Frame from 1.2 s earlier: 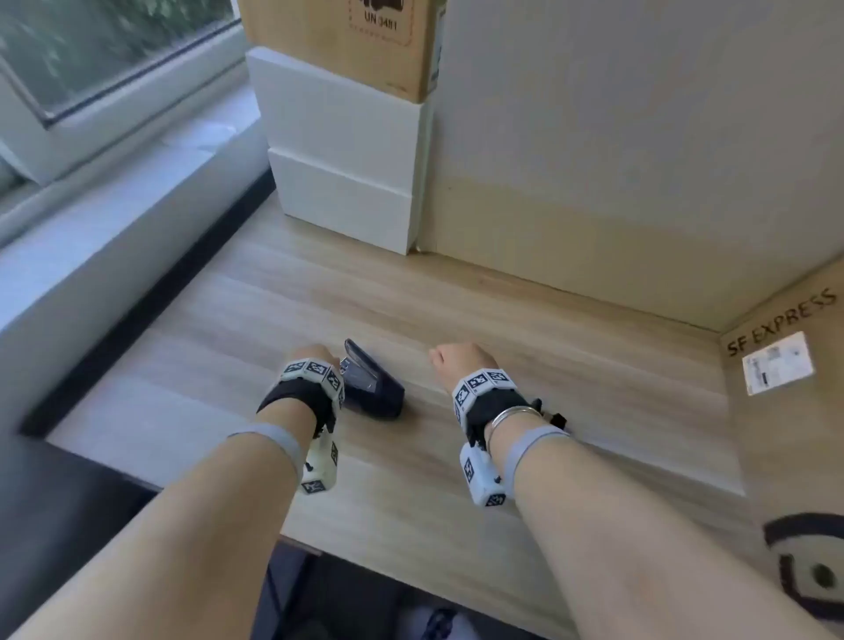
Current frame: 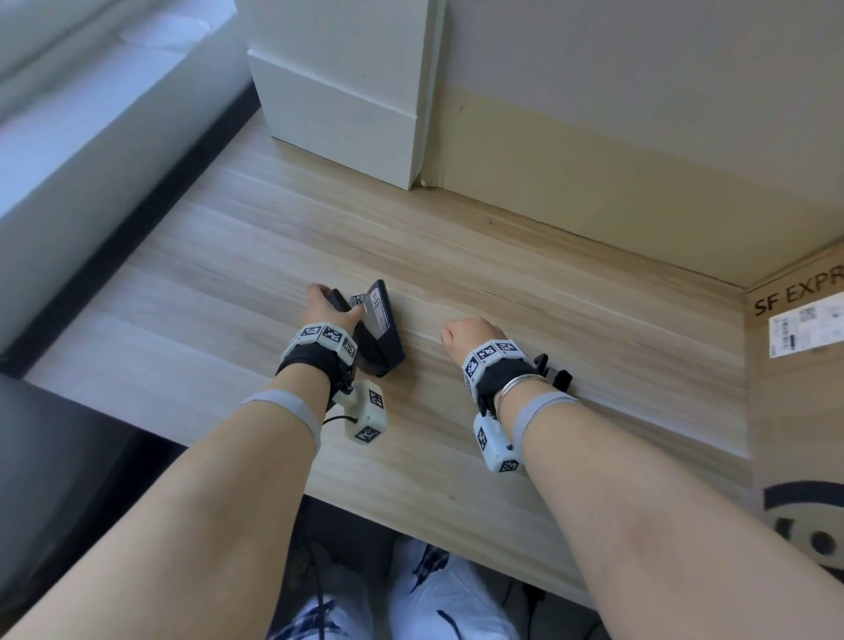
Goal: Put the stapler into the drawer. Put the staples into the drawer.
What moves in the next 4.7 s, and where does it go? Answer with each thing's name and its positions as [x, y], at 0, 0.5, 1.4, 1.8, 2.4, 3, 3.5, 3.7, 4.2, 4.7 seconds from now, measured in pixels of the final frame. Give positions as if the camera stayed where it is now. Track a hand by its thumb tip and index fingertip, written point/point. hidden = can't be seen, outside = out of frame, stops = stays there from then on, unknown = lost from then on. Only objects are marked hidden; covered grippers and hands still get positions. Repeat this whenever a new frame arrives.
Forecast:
large black stapler: [373, 330] [313, 337] [87, 513] [139, 504] [169, 497] [135, 523] stops
small slim black stapler (staples): [554, 376] [554, 376] [554, 376] [554, 376] [554, 376] [554, 376] [554, 376] [554, 376] [540, 383] [525, 379]
left hand: [358, 305]/[332, 295] [310, 316]/[292, 285] [94, 512]/[87, 483] [150, 508]/[135, 491] [170, 519]/[161, 495] [137, 497]/[130, 473] [180, 383]/[188, 374] [275, 365]/[282, 357] [384, 368]/[393, 364] [377, 370]/[385, 366]
right hand: [455, 326]/[454, 345] [415, 335]/[415, 339] [246, 389]/[256, 347] [242, 389]/[252, 346] [243, 390]/[253, 347] [241, 392]/[252, 349] [340, 377]/[343, 348] [439, 376]/[443, 344] [524, 395]/[571, 392] [513, 412]/[550, 401]

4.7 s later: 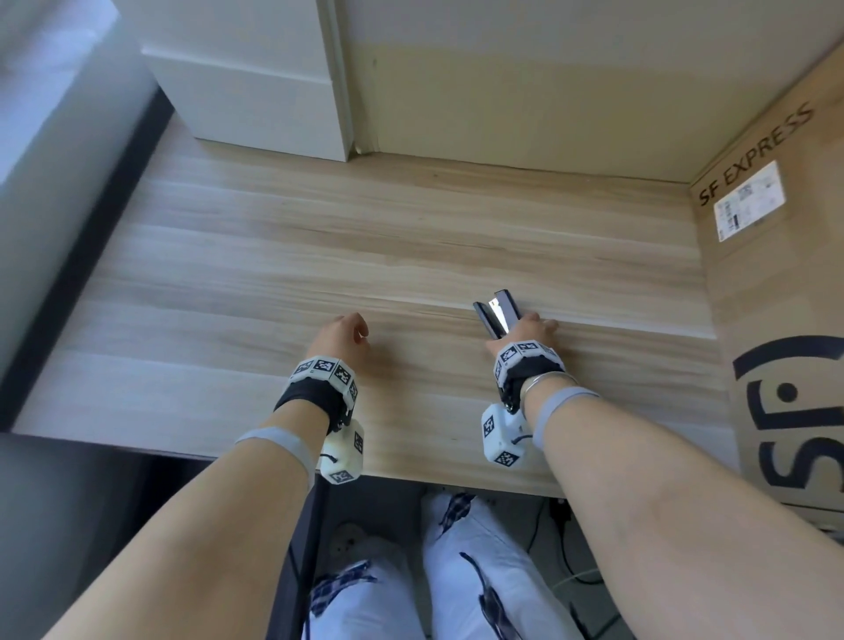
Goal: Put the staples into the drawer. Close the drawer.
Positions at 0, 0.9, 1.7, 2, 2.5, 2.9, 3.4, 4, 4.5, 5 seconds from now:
small slim black stapler (staples): [500, 317] [294, 340] [132, 554] [192, 546] [241, 517] [243, 516] [220, 537] [220, 537] hidden hidden
dark gray drawer with wooden front: [297, 554] [297, 554] [297, 554] [297, 554] [297, 554] [297, 554] [297, 554] [256, 529] [261, 487] [263, 451]
left hand: [355, 340]/[362, 335] [311, 330]/[313, 338] [175, 538]/[173, 526] [217, 551]/[212, 532] [258, 533]/[255, 520] [265, 532]/[252, 516] [142, 635]/[120, 635] [169, 637]/outside [195, 524]/[172, 545] [234, 455]/[201, 461]
right hand: [493, 348]/[525, 330] [301, 379]/[318, 338] [265, 391]/[266, 349] stops

